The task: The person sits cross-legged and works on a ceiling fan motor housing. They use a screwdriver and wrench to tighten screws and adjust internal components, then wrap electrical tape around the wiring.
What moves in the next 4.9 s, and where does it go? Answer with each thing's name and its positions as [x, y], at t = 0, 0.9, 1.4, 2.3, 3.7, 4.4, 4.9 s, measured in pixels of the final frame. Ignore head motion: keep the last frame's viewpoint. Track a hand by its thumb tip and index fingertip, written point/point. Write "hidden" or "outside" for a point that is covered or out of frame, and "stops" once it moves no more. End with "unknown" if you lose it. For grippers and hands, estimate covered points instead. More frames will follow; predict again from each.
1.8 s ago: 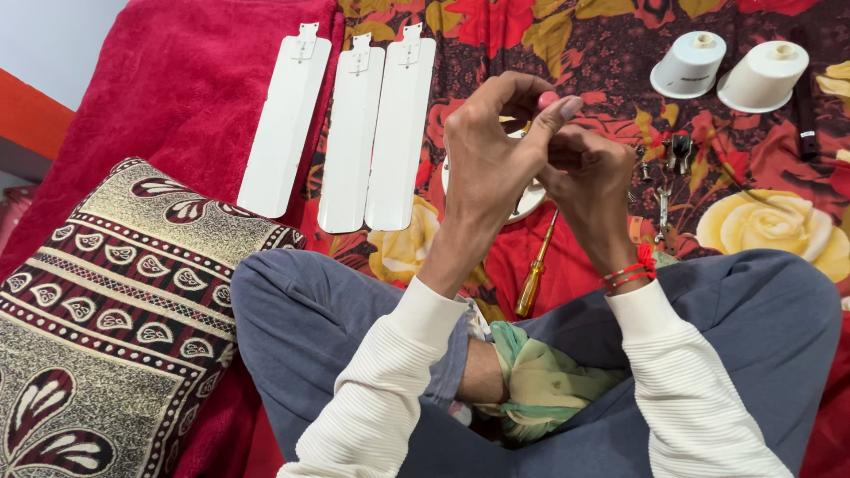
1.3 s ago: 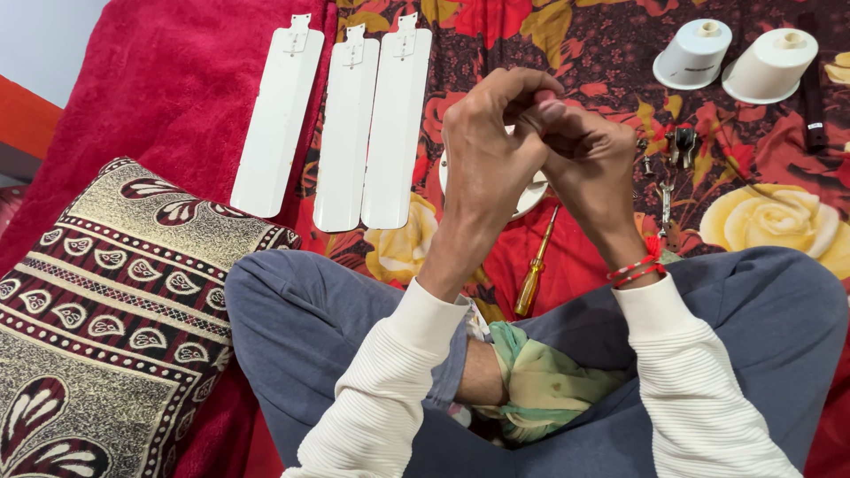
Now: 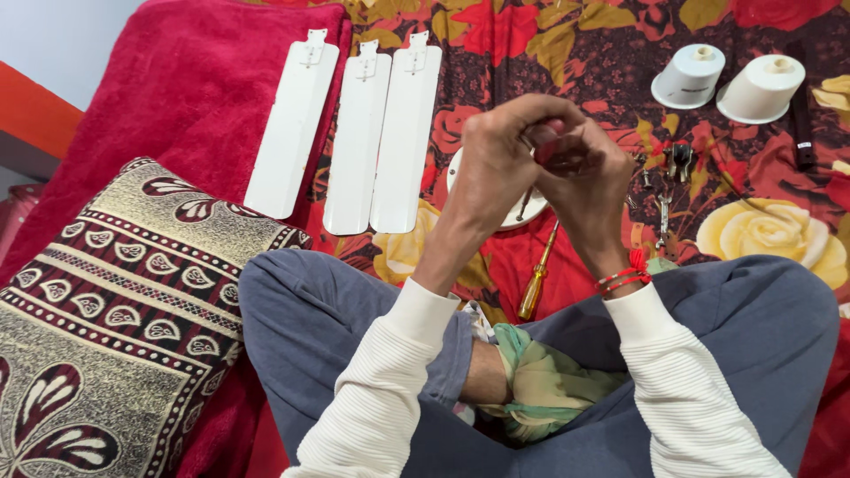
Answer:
red-handled screwdriver: [547, 143] [527, 160] [527, 162] [604, 163] [610, 174] [653, 121] [642, 155]
round white fan motor housing: [505, 183] [505, 183] [505, 183] [505, 183] [505, 183] [505, 183] [525, 179]
left hand: [554, 129]/[577, 104] [500, 213]/[511, 192] [516, 215]/[514, 213] [504, 213]/[506, 205] [487, 190]/[486, 187] [487, 169]/[481, 160] [486, 142]/[486, 143]
right hand: [529, 152]/[554, 148] [517, 161]/[531, 108] [510, 165]/[515, 130] [638, 152]/[603, 162] [626, 174]/[618, 161] [599, 168]/[628, 170] [592, 197]/[614, 205]

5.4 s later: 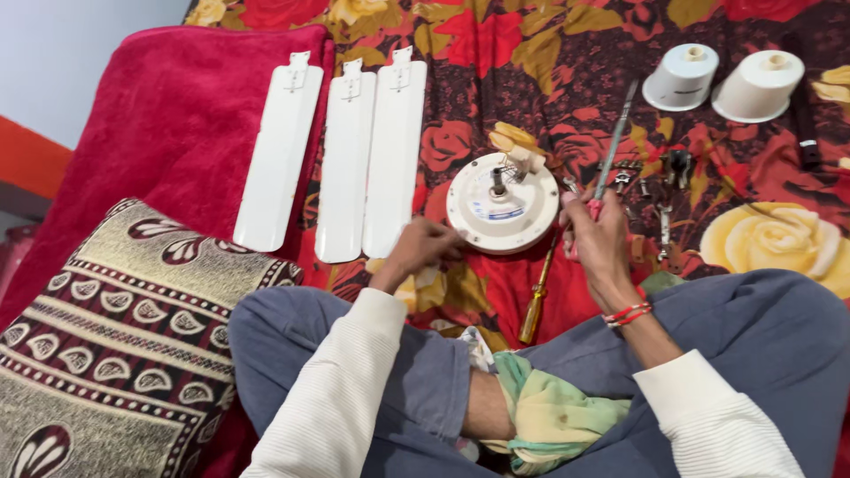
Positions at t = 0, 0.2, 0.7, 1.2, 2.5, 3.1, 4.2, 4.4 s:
red-handled screwdriver: [607, 166] [595, 159] [527, 221] [486, 194] [459, 191] [459, 194] [454, 195] [453, 197]
left hand: [463, 233]/[460, 241] [470, 248]/[460, 260] [467, 250]/[469, 219] [472, 230]/[472, 219] [473, 223]/[467, 212] stops
right hand: [567, 198]/[579, 202] [561, 196]/[562, 197] [557, 225]/[535, 205] [489, 198]/[473, 104] [454, 186]/[420, 138] [447, 187]/[421, 142] [422, 202]/[397, 147] [426, 177]/[401, 148]

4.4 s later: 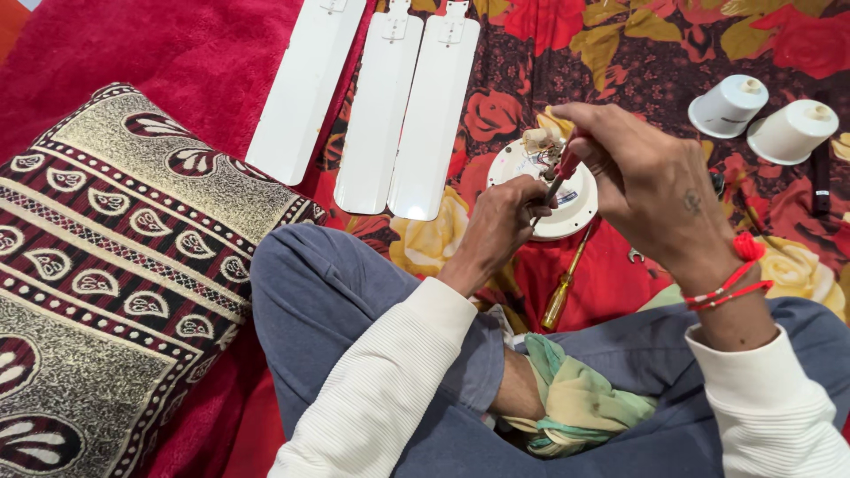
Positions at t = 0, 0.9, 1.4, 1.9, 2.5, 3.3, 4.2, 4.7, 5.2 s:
red-handled screwdriver: [560, 175] [559, 197] [569, 195] [568, 203] [575, 210] [573, 210] [563, 210] [561, 213] hidden
left hand: [544, 209]/[549, 195] [543, 211]/[554, 204] [542, 212]/[561, 198] [558, 224]/[567, 206] [554, 228]/[568, 216] [543, 229]/[573, 214] [536, 221]/[549, 217] stops
right hand: [574, 146]/[561, 109] [596, 184]/[593, 167] [604, 175]/[611, 171] [604, 196]/[615, 183] [624, 207]/[614, 190] [614, 205]/[600, 192] [600, 200]/[607, 194] [590, 203]/[594, 198] [577, 225]/[581, 224]

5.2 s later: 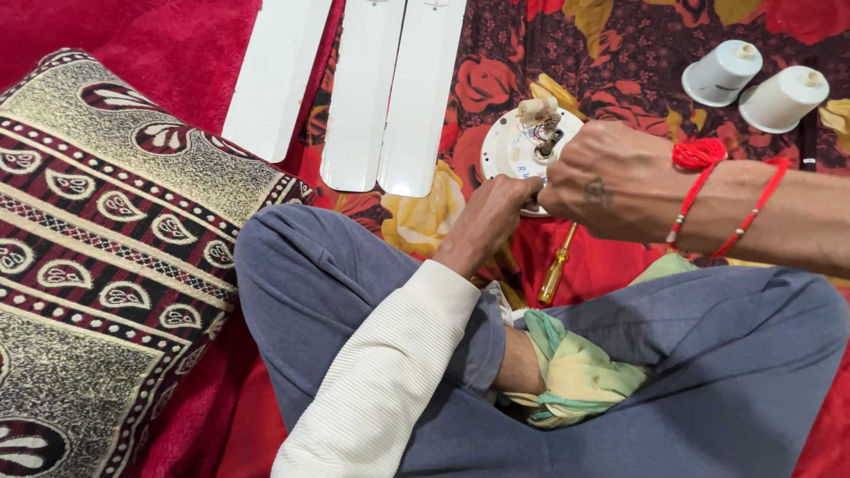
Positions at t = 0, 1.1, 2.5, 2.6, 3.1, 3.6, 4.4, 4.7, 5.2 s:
left hand: [520, 198]/[537, 194] [527, 205]/[530, 206] [514, 195]/[525, 198] [512, 195]/[521, 199] [523, 195]/[534, 196] [521, 194]/[528, 196] stops
right hand: [572, 202]/[576, 200] [564, 229]/[567, 225] [586, 176]/[580, 172] [582, 180]/[576, 174] [579, 178]/[577, 171] [597, 180]/[587, 175] [592, 186]/[592, 181] [593, 189]/[595, 183] [560, 226]/[567, 223]

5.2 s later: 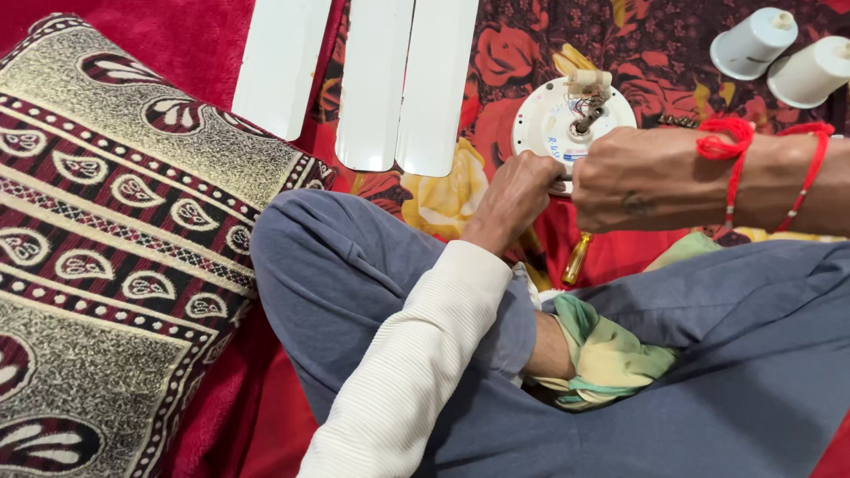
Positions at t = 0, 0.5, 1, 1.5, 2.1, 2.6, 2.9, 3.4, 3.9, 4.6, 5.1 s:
red-handled screwdriver: [567, 178] [578, 161] [768, 113] outside [740, 182] [723, 172] stops
round white fan motor housing: [574, 134] [574, 134] [574, 134] [574, 134] [574, 134] [574, 134] [574, 134] [574, 134] [556, 130] [551, 121] [550, 114]
left hand: [542, 178]/[553, 180] [558, 167]/[566, 166] [536, 151]/[538, 118] [531, 155]/[536, 127] [538, 156]/[541, 130] [529, 157]/[532, 132] [527, 155]/[532, 132] [528, 154]/[516, 129] [526, 154]/[509, 126] [524, 155]/[504, 115] [518, 149]/[501, 125]
right hand: [597, 208]/[604, 205] [615, 151]/[626, 142] [781, 136]/[793, 121] [818, 157]/outside [731, 197]/[736, 180] [721, 173]/[726, 157] [746, 128]/[753, 111] [611, 169]/[617, 162] [571, 186]/[608, 124] [571, 167]/[603, 121] [581, 155]/[602, 120]

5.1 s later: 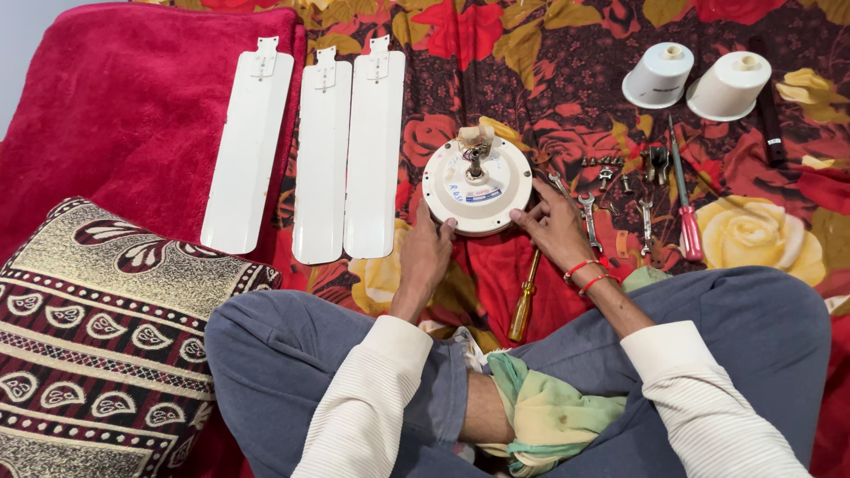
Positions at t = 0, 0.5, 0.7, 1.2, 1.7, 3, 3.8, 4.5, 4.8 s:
left hand: [451, 221]/[434, 202] [453, 222]/[430, 203] [453, 221]/[431, 197] [441, 215]/[417, 185] [440, 212]/[423, 185] [425, 224]/[415, 177] [430, 158]/[428, 121] [437, 153]/[436, 137] [442, 153]/[439, 136]
right hand: [513, 213]/[529, 176] [514, 216]/[526, 180] [516, 214]/[529, 178] [529, 200]/[545, 173] [529, 193]/[533, 177] [524, 201]/[528, 185] [521, 112]/[529, 92] [493, 136]/[497, 122] [491, 136]/[494, 123]

